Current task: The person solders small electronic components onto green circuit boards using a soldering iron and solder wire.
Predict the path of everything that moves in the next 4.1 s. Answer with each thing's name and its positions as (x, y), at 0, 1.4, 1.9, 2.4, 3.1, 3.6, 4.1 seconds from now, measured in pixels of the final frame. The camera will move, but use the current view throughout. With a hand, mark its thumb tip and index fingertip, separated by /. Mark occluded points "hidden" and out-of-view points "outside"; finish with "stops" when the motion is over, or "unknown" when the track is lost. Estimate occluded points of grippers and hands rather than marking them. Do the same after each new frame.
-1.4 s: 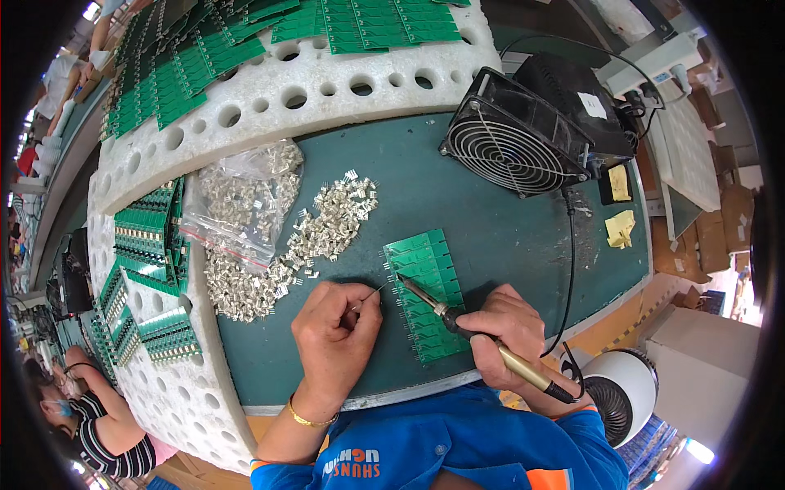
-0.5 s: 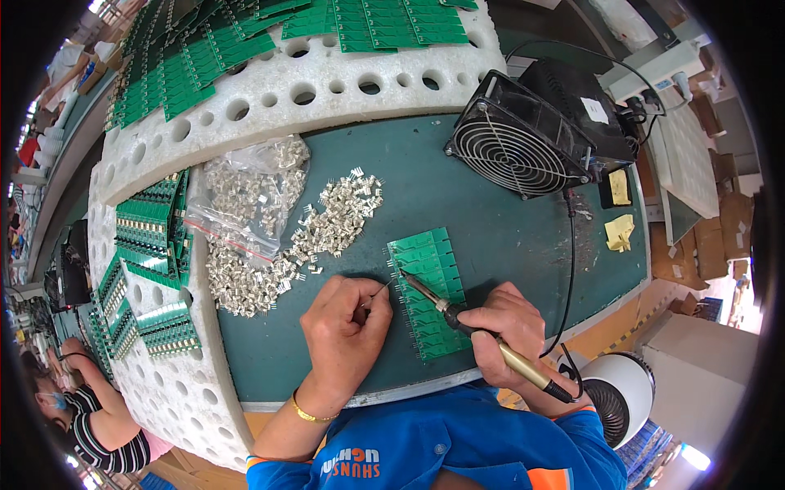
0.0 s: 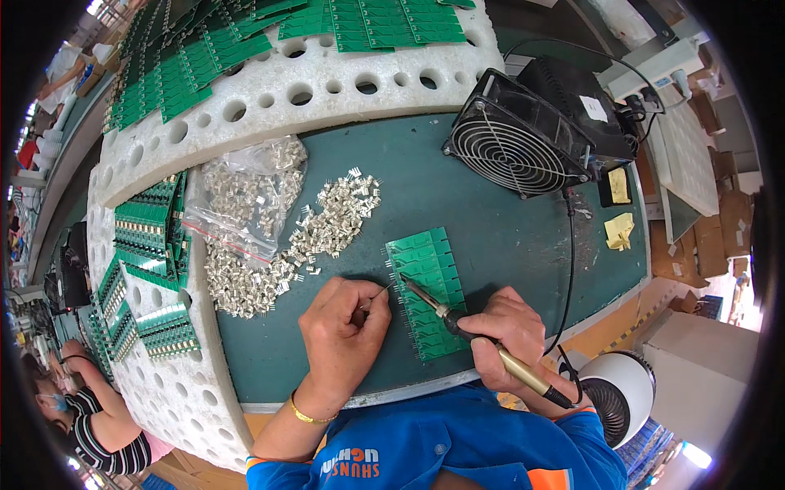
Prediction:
soldering iron with gold handle: (487, 344) (469, 360) (469, 360) (479, 357) (481, 346) stops
right hand: (466, 337)/(466, 323) (441, 372)/(452, 337) (444, 374)/(454, 337) (457, 370)/(465, 337) (460, 346)/(462, 322) (464, 347)/(466, 323) (458, 345)/(460, 321)

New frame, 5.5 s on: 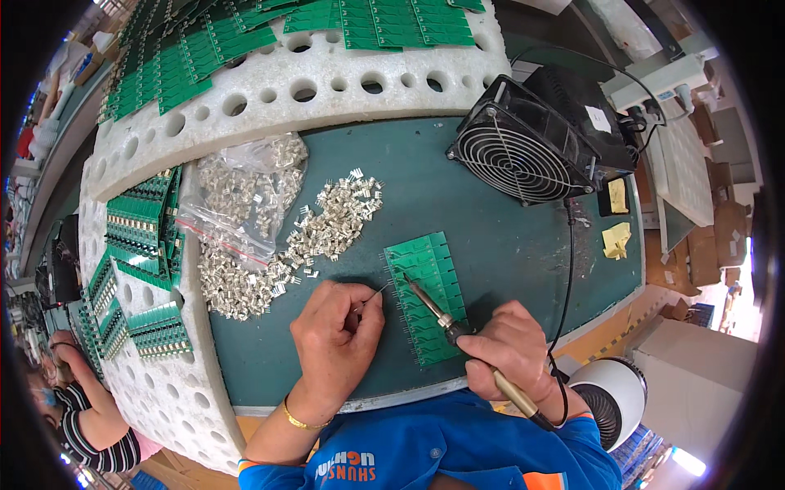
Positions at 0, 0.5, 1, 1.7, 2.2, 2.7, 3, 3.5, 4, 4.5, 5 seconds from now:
soldering iron with gold handle: (478, 355) (505, 320) (507, 318) (515, 297) (519, 312) (511, 311) (509, 307) (513, 285) (523, 290) (520, 295) (512, 306)
thin solder wire: (377, 292) (378, 294) (380, 294) (379, 293) (379, 293) (379, 293) (378, 293) (380, 293) (379, 293) (378, 294) (358, 284)
left hand: (374, 297)/(370, 300) (374, 297)/(369, 302) (378, 298)/(374, 302) (377, 299)/(373, 301) (377, 299)/(372, 301) (376, 299)/(372, 300) (376, 299)/(372, 301) (375, 299)/(371, 302) (376, 298)/(371, 301) (374, 300)/(370, 302) (359, 292)/(348, 299)
right hand: (462, 354)/(462, 341) (483, 320)/(484, 306) (483, 319)/(483, 304) (488, 302)/(480, 288) (494, 312)/(488, 299) (485, 316)/(481, 302) (483, 315)/(478, 301) (490, 302)/(479, 288) (496, 303)/(486, 290) (506, 294)/(497, 278) (543, 337)/(492, 300)

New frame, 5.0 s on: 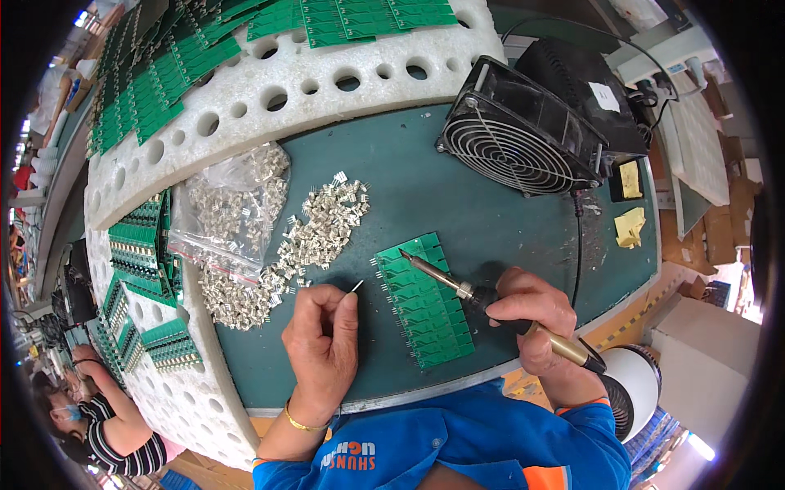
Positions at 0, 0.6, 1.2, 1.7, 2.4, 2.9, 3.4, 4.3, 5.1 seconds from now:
soldering iron with gold handle: (508, 314) (515, 340) (516, 335) (517, 329) (501, 355) (500, 354) (495, 349) (491, 351) (489, 362)
thin solder wire: (353, 289) (364, 308) (351, 314) (352, 318) (370, 317) stops
left hand: (355, 297)/(345, 304) (357, 315)/(350, 323) (346, 322)/(333, 330) (346, 325)/(334, 333) (374, 318)/(363, 330) (374, 312)/(365, 323) unknown
right hand: (539, 348)/(488, 305) (494, 357)/(491, 328) (511, 347)/(498, 323) (520, 347)/(499, 318) (485, 364)/(478, 334) (477, 359)/(473, 331) (471, 350)/(471, 328) (472, 348)/(469, 330) (466, 362)/(466, 339)

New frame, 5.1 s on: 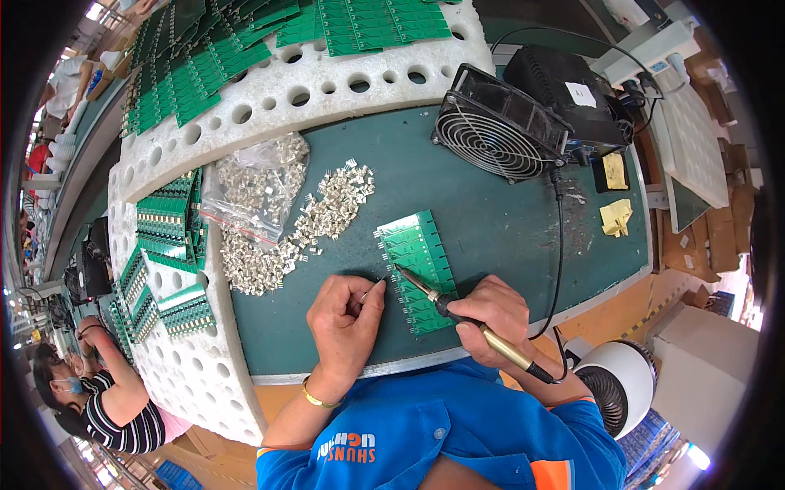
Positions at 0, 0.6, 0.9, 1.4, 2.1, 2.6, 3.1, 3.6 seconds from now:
soldering iron with gold handle: (476, 327) (472, 332) (469, 335) (465, 340) (468, 342) (476, 335) stops
left hand: (379, 285)/(370, 294) (380, 288)/(370, 296) (380, 289)/(370, 298) (379, 292)/(371, 298) (378, 293)/(368, 302) (359, 302)/(349, 306) (377, 300)/(370, 304) (378, 297)/(371, 301)
right hand: (455, 326)/(456, 306) (447, 337)/(453, 314) (444, 341)/(452, 316) (442, 352)/(449, 320) (444, 359)/(450, 322) (461, 354)/(461, 318) (466, 345)/(464, 321) (462, 332)/(461, 316)

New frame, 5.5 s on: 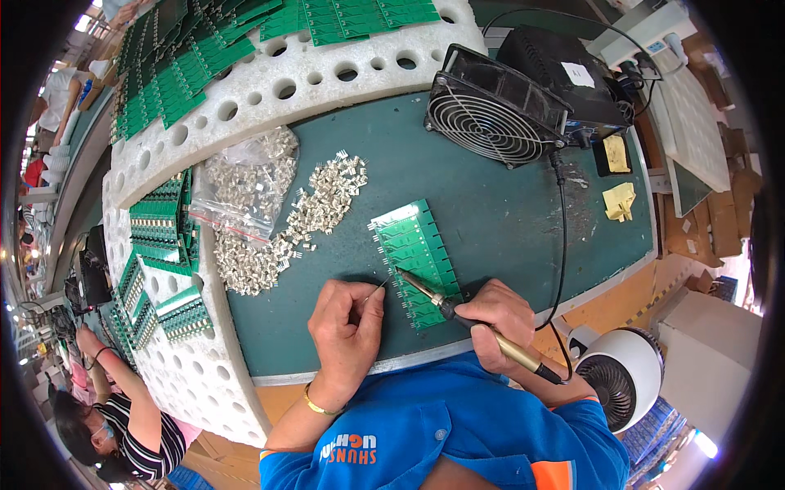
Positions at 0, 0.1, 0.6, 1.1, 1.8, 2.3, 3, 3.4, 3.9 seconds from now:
soldering iron with gold handle: (478, 327) (478, 329) (476, 337) (473, 340) (471, 342) (472, 344) (478, 342) (486, 334) (484, 333)
right hand: (466, 326)/(462, 309) (465, 328)/(463, 311) (462, 347)/(461, 316) (454, 352)/(456, 322) (455, 359)/(454, 324) (457, 360)/(454, 324) (463, 354)/(463, 326) (477, 333)/(471, 316) (473, 330)/(468, 315)

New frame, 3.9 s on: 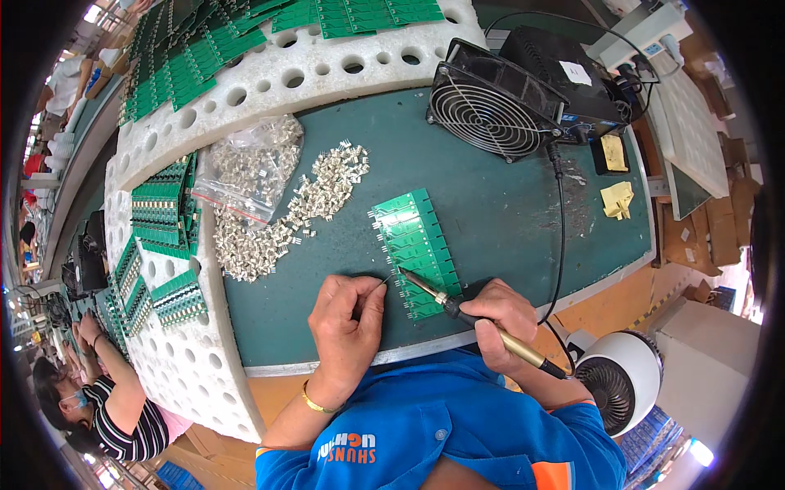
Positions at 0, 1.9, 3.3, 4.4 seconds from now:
right hand: (471, 322)/(467, 306) (465, 329)/(465, 317) (467, 343)/(467, 319) (469, 333)/(466, 313)

